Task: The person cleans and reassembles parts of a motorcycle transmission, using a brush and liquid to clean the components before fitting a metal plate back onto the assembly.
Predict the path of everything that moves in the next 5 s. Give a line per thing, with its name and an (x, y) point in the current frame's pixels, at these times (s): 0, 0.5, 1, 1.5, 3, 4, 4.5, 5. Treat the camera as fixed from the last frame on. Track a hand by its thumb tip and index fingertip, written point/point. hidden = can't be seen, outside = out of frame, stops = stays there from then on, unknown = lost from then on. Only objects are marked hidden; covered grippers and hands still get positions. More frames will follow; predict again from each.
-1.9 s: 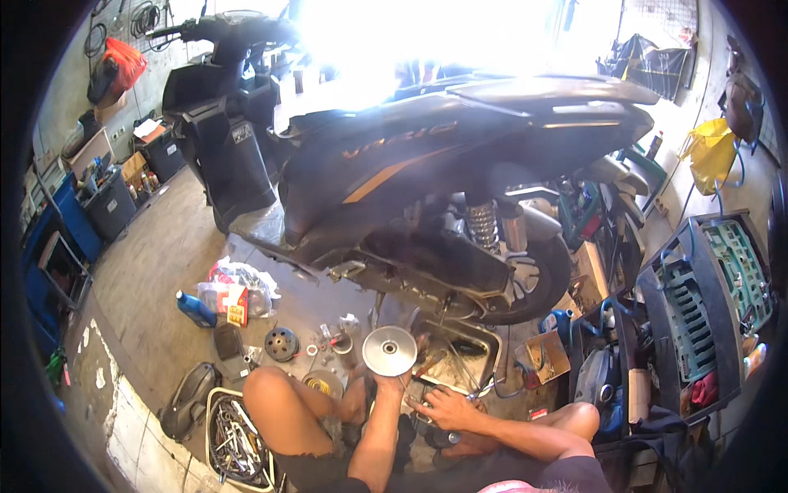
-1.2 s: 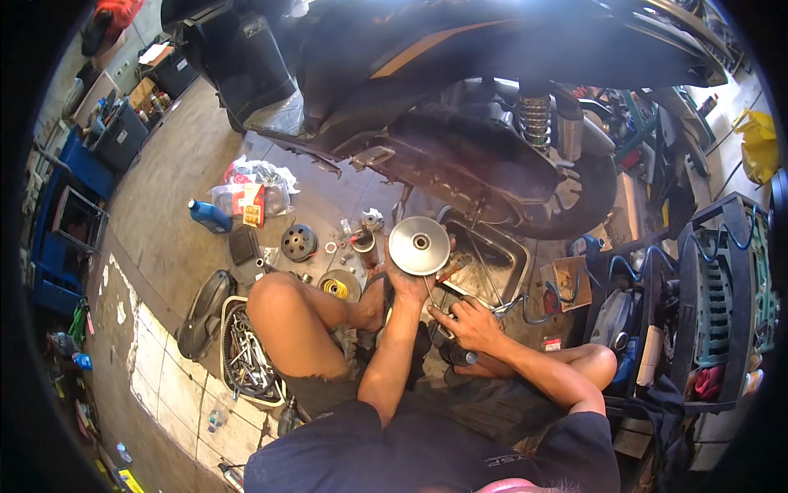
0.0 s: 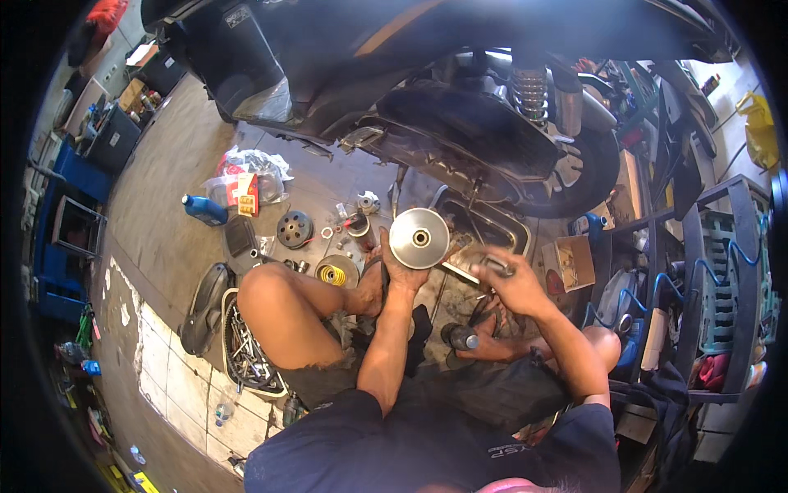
round silver variator pulley: (419, 238) (448, 249) (429, 241) (434, 234) (420, 237) (433, 237) (478, 254) (474, 250)
metal air blow gun: (495, 265) (508, 252) (508, 257) (513, 254) (505, 291) hidden hidden hidden
dark green plastic bottle: (458, 336) (458, 336) (458, 336) (458, 336) (458, 336) (471, 311) (546, 271) (542, 252)
left hand: (390, 229)/(415, 215) (459, 245)/(449, 219) (385, 229)/(429, 209) (436, 234)/(440, 217) (396, 229)/(402, 227) (413, 231)/(429, 225) (466, 244)/(469, 239) (465, 247)/(467, 242)
right hand: (469, 278)/(466, 263) (488, 257)/(480, 244) (489, 262)/(484, 248) (494, 259)/(487, 246) (513, 301)/(512, 287) (468, 338)/(473, 310) (565, 280)/(570, 255) (570, 268)/(568, 237)

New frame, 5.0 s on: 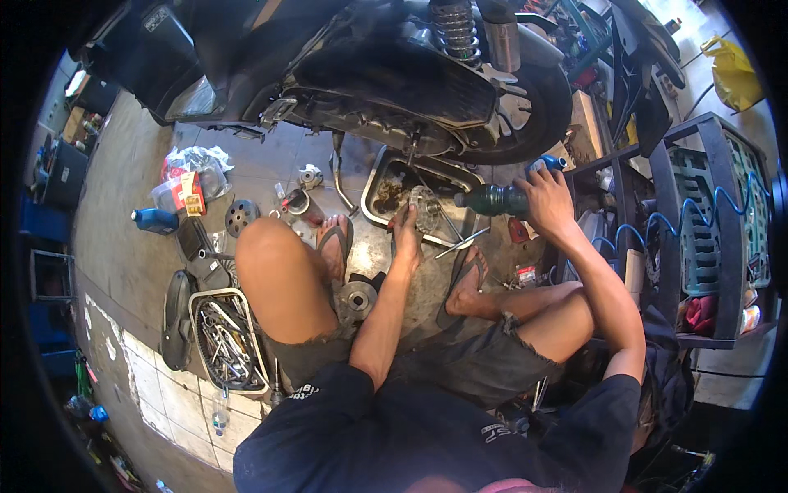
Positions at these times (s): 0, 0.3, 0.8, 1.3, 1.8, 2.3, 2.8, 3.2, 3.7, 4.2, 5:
round silver variator pulley: (424, 208) (426, 204) (421, 204) (425, 204) (427, 204) (416, 204) (416, 202) (421, 204) (424, 206) (426, 201) (441, 210)
left hand: (413, 206)/(416, 200) (417, 204)/(418, 196) (413, 204)/(413, 196) (417, 204)/(416, 196) (418, 204)/(417, 197) (405, 204)/(409, 195) (391, 204)/(406, 192) (399, 203)/(411, 195) (408, 203)/(416, 196) (426, 209)/(416, 197) (444, 220)/(435, 203)
right hand: (530, 215)/(522, 182) (525, 213)/(515, 182) (524, 205)/(516, 188) (530, 198)/(521, 179) (525, 197)/(515, 175) (524, 210)/(511, 184) (529, 199)/(516, 183) (527, 198)/(516, 174) (527, 204)/(512, 177) (523, 205)/(509, 180) (535, 196)/(522, 175)

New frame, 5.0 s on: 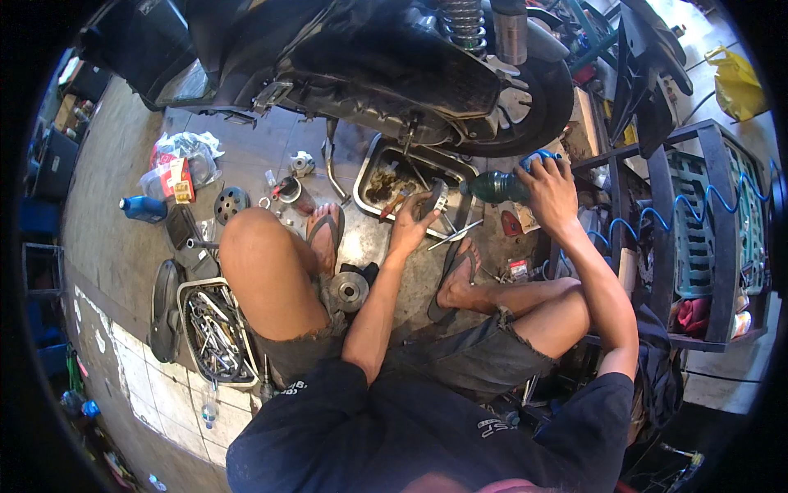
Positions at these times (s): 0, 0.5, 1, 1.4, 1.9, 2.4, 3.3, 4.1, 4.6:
round silver variator pulley: (436, 201) (428, 199) (419, 203) (411, 197) (414, 199) (433, 200) (440, 203) (436, 196) (399, 183)
dark green plastic bottle: (500, 187) (487, 196) (478, 204) (483, 203) (492, 195) (499, 190) (506, 190) (509, 203) (469, 228)
left hand: (439, 212)/(430, 194) (436, 203)/(422, 192) (415, 192)/(409, 194) (387, 188)/(405, 181) (384, 187)/(410, 178) (431, 193)/(425, 189) (449, 232)/(444, 216) (446, 226)/(436, 216) (380, 185)/(379, 185)
right hand: (532, 191)/(521, 169) (526, 202)/(512, 176) (516, 209)/(501, 181) (518, 213)/(504, 181) (528, 199)/(515, 175) (534, 194)/(523, 170) (542, 190)/(529, 171) (540, 207)/(530, 180) (481, 250)/(484, 218)

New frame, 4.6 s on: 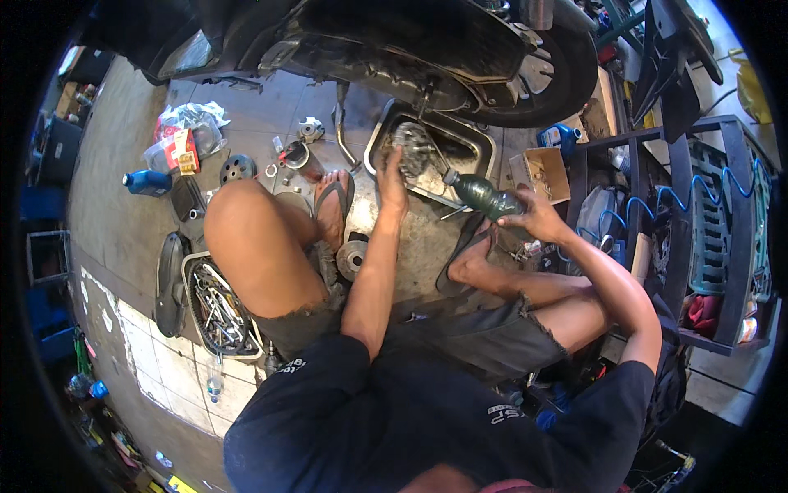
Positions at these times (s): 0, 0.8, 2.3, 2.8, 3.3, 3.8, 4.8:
round silver variator pulley: (414, 149) (395, 147) (399, 154) (419, 142) (417, 143) (414, 144) (405, 145)
dark green plastic bottle: (488, 198) (437, 253) (430, 250) stops
brush with reddish-brown handle: hidden hidden (496, 172) (478, 157) (465, 154) (466, 155) (458, 162)
left hand: (393, 151)/(392, 150) (374, 143)/(395, 132) (372, 149)/(384, 141) (395, 138)/(399, 138) (393, 140)/(397, 139) (394, 145)/(396, 142) (384, 147)/(388, 143)
right hand: (497, 223)/(501, 190) (448, 240)/(439, 225) (488, 165)/(494, 166) (462, 154)/(463, 155) (452, 143)/(458, 144) (450, 145)/(456, 146) (439, 159)/(444, 159)

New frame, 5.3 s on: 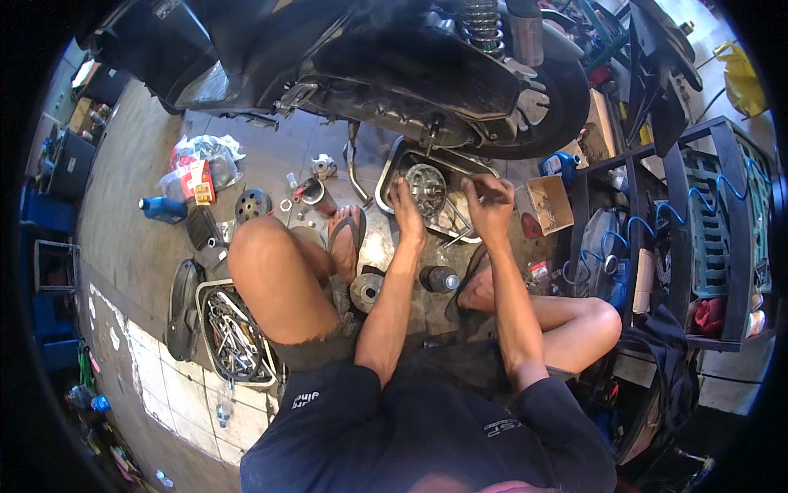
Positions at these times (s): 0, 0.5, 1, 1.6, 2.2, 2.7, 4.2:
round silver variator pulley: (424, 191) (434, 202) (439, 207) (437, 203) (425, 185) (429, 185) (438, 195)
left hand: (395, 181)/(406, 173) (410, 178)/(431, 177) (418, 180)/(440, 184) (415, 179)/(437, 178) (401, 177)/(415, 168) (398, 186)/(415, 168) (413, 181)/(438, 174)

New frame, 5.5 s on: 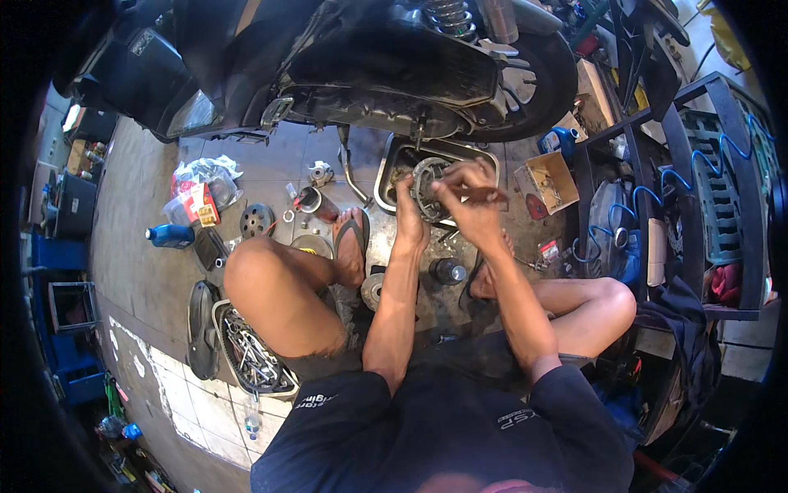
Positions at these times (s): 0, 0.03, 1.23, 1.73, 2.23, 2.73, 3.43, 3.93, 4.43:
round silver variator pulley: (432, 189) (431, 190) (410, 179) (412, 181) (408, 185) (452, 192) (447, 192) (447, 194) (432, 190)
brush with reddish-brown handle: (473, 194) (471, 199) (483, 182) (470, 187) (477, 188) (496, 179) (489, 182) (509, 164) (518, 183)
left hand: (404, 176)/(430, 170) (404, 176)/(430, 171) (383, 191)/(394, 174) (385, 199)/(393, 183) (385, 201)/(390, 183) (420, 187)/(436, 177) (414, 184)/(433, 172) (440, 185)/(434, 184) (407, 184)/(411, 179)
right hand: (438, 185)/(453, 187) (430, 191)/(446, 191) (451, 176)/(463, 176) (444, 185)/(453, 189) (450, 182)/(461, 193) (452, 175)/(460, 162) (449, 178)/(456, 174) (494, 150)/(494, 168) (486, 164)/(494, 164)

